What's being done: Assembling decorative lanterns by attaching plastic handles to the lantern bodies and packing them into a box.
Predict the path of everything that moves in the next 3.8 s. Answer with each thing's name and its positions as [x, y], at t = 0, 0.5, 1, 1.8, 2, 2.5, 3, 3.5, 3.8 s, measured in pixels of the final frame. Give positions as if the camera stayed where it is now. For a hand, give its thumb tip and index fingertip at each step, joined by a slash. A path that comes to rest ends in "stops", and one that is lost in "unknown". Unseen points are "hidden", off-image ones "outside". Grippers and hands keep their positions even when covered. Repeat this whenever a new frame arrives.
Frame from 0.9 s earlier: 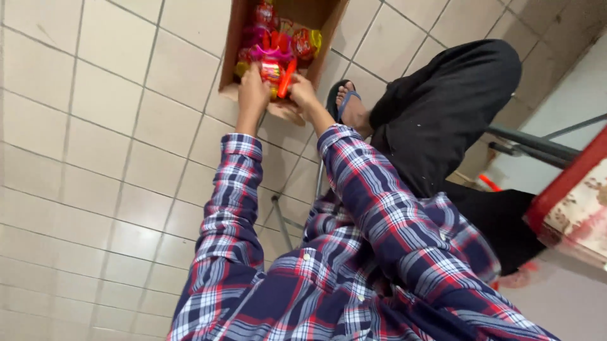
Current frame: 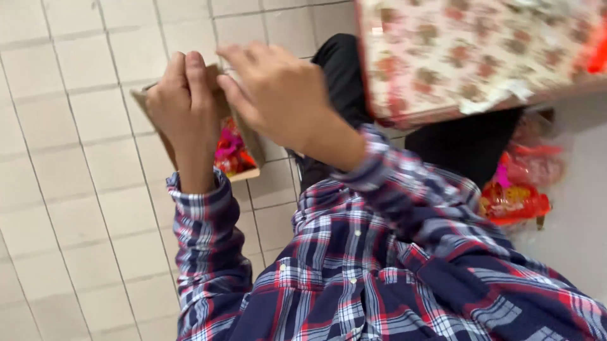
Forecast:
orange plastic handle tube: hidden [599, 24] [599, 24] outside outside [403, 20] [438, 31] [464, 55] [472, 52]
left hand: [191, 55]/[196, 87] [565, 64]/[606, 22] outside outside outside [461, 8]/[428, 3] [476, 22]/outside [507, 31]/[509, 20] [514, 36]/[510, 22]
right hand: [221, 79]/[223, 55] outside outside outside outside outside outside [514, 34]/[515, 24] [535, 33]/[527, 9]

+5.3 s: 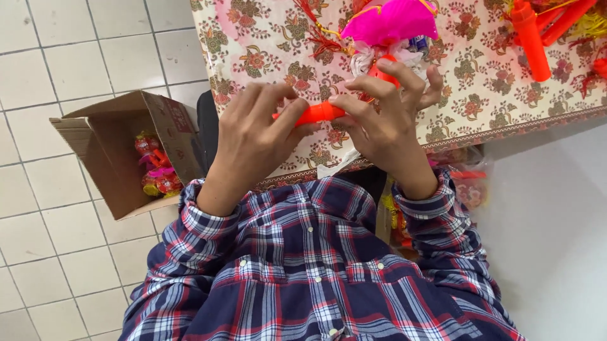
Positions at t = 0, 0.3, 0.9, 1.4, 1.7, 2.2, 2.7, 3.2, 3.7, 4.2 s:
red lantern with pink canopy: [390, 19] [393, 20] [394, 20] [393, 17] [392, 16] [389, 8] [323, 2] [329, 1] stops
orange plastic handle tube: [302, 116] [306, 116] [310, 113] [309, 114] [308, 113] [298, 117] [291, 115] [316, 125] [320, 132] [324, 137]
blue and silver battery: hidden hidden hidden hidden hidden hidden hidden [415, 34] [387, 123] [347, 149]
left hand: [321, 116]/[299, 106] [328, 143]/[304, 106] [318, 123]/[308, 99] [322, 128]/[301, 108] [319, 121]/[303, 110] [316, 130]/[300, 107] [300, 127]/[294, 96] [322, 145]/[325, 117] [328, 142]/[332, 116] [335, 152]/[338, 121]
right hand: [332, 108]/[336, 103] [334, 109]/[337, 98] [335, 107]/[336, 98] [337, 105]/[334, 103] [334, 104]/[334, 102] [388, 63]/[402, 45] [332, 87]/[316, 66] [418, 59]/[424, 30] [417, 123]/[440, 121] [341, 150]/[348, 154]

